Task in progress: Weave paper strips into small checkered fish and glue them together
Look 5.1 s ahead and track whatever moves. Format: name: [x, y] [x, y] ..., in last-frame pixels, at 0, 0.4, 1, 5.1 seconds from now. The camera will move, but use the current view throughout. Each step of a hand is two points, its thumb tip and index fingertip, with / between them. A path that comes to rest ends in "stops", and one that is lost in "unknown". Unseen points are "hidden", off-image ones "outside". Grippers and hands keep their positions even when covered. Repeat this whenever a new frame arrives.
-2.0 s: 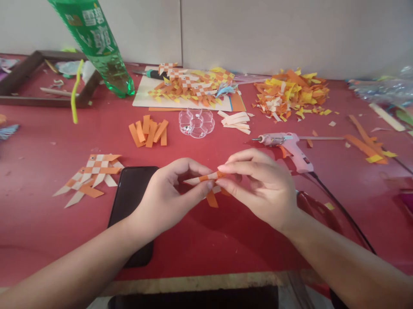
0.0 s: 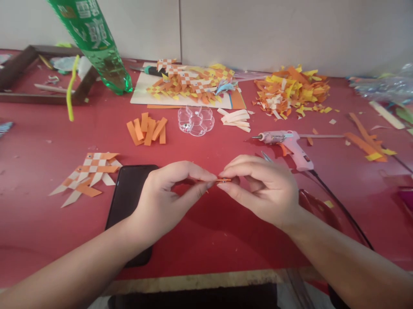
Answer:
pink hot glue gun: [288, 143] [288, 143] [288, 143] [283, 195]
orange and white checkered paper fish: [214, 180] [215, 182] [216, 183] [196, 159]
left hand: [209, 183]/[213, 182] [205, 183]/[213, 185] [207, 183]/[212, 186] [205, 163]/[194, 163]
right hand: [223, 185]/[220, 181] [222, 186]/[219, 180] [224, 186]/[218, 186] [263, 188]/[258, 184]

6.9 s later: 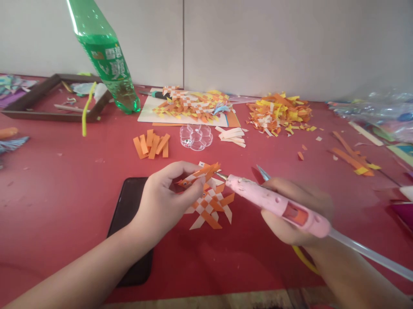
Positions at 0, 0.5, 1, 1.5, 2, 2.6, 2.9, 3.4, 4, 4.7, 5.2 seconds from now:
pink hot glue gun: [279, 204] [284, 205] [279, 205] [274, 206] [272, 207] [271, 207] [273, 208] [271, 208] [274, 202] [289, 160] [288, 163]
orange and white checkered paper fish: [199, 175] [197, 172] [198, 175] [197, 174] [197, 175] [196, 174] [196, 173] [196, 174] [193, 171] [186, 165] [186, 164]
left hand: [201, 181]/[202, 179] [201, 179]/[202, 171] [202, 181]/[205, 180] [204, 178]/[203, 176] [205, 180]/[205, 177] [203, 178]/[203, 177] [204, 178]/[204, 175] [204, 180]/[204, 177] [198, 175]/[200, 175] [197, 167]/[191, 161] [194, 165]/[190, 167]
right hand: [268, 196]/[273, 205] [271, 195]/[276, 206] [269, 195]/[273, 205] [263, 198]/[263, 198] [263, 199]/[264, 204] [265, 198]/[270, 206] [266, 200]/[269, 207] [264, 199]/[268, 206] [267, 197]/[271, 204] [287, 159]/[293, 170] [208, 208]/[216, 210]

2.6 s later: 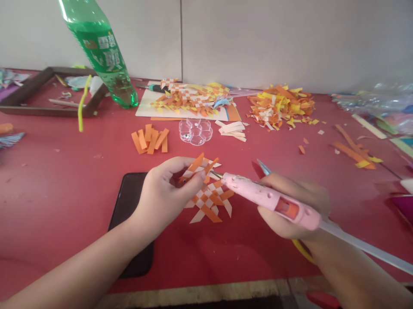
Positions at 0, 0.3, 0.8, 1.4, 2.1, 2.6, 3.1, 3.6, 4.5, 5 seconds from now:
pink hot glue gun: [272, 200] [273, 201] [272, 202] [275, 195] [290, 154] stops
orange and white checkered paper fish: [196, 168] [195, 168] [195, 169] [192, 166] [186, 160] [185, 159] [192, 162] [195, 164] [199, 171] [199, 173]
orange and white checkered paper fish: [207, 198] [207, 198] [207, 198] [207, 198] [207, 198] [209, 203] [228, 203] [228, 204] [230, 184] [227, 182]
left hand: [203, 173]/[203, 171] [203, 173]/[204, 169] [203, 175]/[204, 172] [198, 169]/[200, 169] [196, 161]/[190, 155] [194, 159]/[189, 162] [201, 165]/[197, 167] [204, 168]/[200, 169] [211, 175]/[204, 172] [213, 181]/[207, 175]
right hand: [265, 192]/[270, 200] [267, 193]/[269, 201] [265, 193]/[268, 200] [268, 191]/[271, 197] [289, 153]/[294, 163] [208, 203]/[216, 204] [234, 202]/[227, 199] [224, 209]/[224, 205] [236, 181]/[241, 177] [235, 179]/[243, 175]

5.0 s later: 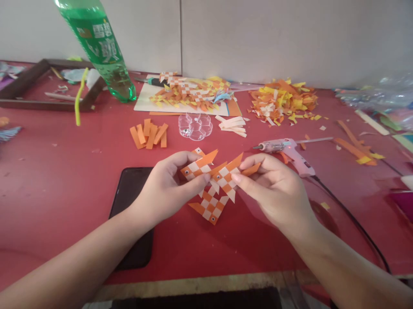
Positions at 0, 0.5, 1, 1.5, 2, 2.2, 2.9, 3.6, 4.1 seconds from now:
orange and white checkered paper fish: [198, 167] [200, 171] [199, 175] [199, 179] [201, 181] [202, 183] [203, 182] [194, 173] [195, 163]
orange and white checkered paper fish: [226, 177] [228, 179] [229, 178] [230, 180] [230, 186] [230, 188] [228, 189] [225, 183] [220, 170]
left hand: [212, 175]/[206, 169] [216, 180]/[209, 173] [219, 184]/[211, 177] [216, 187]/[213, 180] [220, 193]/[213, 181] [221, 194]/[214, 180] [219, 190]/[206, 182] [220, 180]/[209, 171] [199, 151]/[198, 156]
right hand: [234, 174]/[243, 170] [230, 176]/[244, 174] [230, 180]/[241, 165] [229, 185]/[237, 165] [228, 186]/[233, 164] [228, 186]/[232, 162] [226, 186]/[234, 171] [237, 176]/[237, 157] [233, 174]/[239, 162]

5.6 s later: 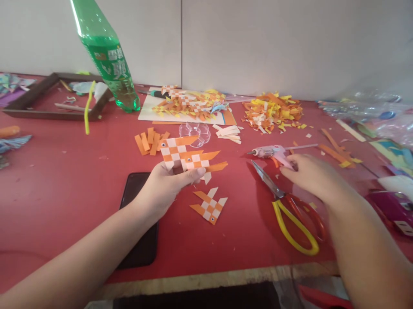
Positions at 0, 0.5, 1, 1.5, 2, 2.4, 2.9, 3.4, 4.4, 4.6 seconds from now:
pink hot glue gun: [279, 155] [272, 163] [263, 173] [248, 190] [249, 188] [249, 189] [250, 185] [249, 186] stops
orange and white checkered paper fish: [174, 151] [169, 146] [160, 144] [159, 144] [160, 146] [160, 148] [161, 148] [157, 145] [164, 147] [164, 148]
orange and white checkered paper fish: [196, 162] [191, 156] [184, 152] [186, 154] [188, 155] [189, 155] [189, 155] [184, 153] [190, 155] [190, 156]
left hand: [204, 169]/[199, 173] [201, 164]/[196, 162] [194, 158]/[189, 161] [196, 159]/[192, 162] [197, 159]/[196, 161] [197, 160]/[197, 162] [197, 160]/[197, 162] [192, 157]/[187, 164] [195, 161]/[195, 162] [195, 160]/[196, 163]

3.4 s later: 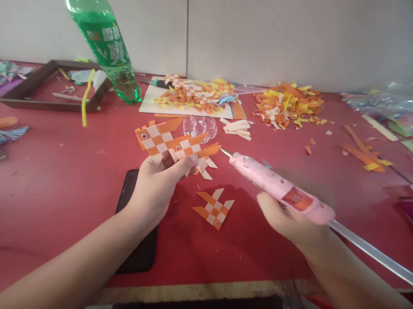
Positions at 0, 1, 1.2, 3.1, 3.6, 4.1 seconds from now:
pink hot glue gun: [266, 194] [264, 196] [264, 196] hidden [289, 154] [289, 154]
orange and white checkered paper fish: [157, 140] [165, 143] [165, 143] [161, 138] [162, 138] [166, 139]
orange and white checkered paper fish: [215, 209] [215, 209] [215, 209] [215, 209] [218, 214] [246, 171]
left hand: [196, 155]/[191, 163] [200, 159]/[200, 161] [200, 158]/[201, 162] [198, 156]/[191, 158] [199, 157]/[194, 158] [202, 160]/[197, 160]

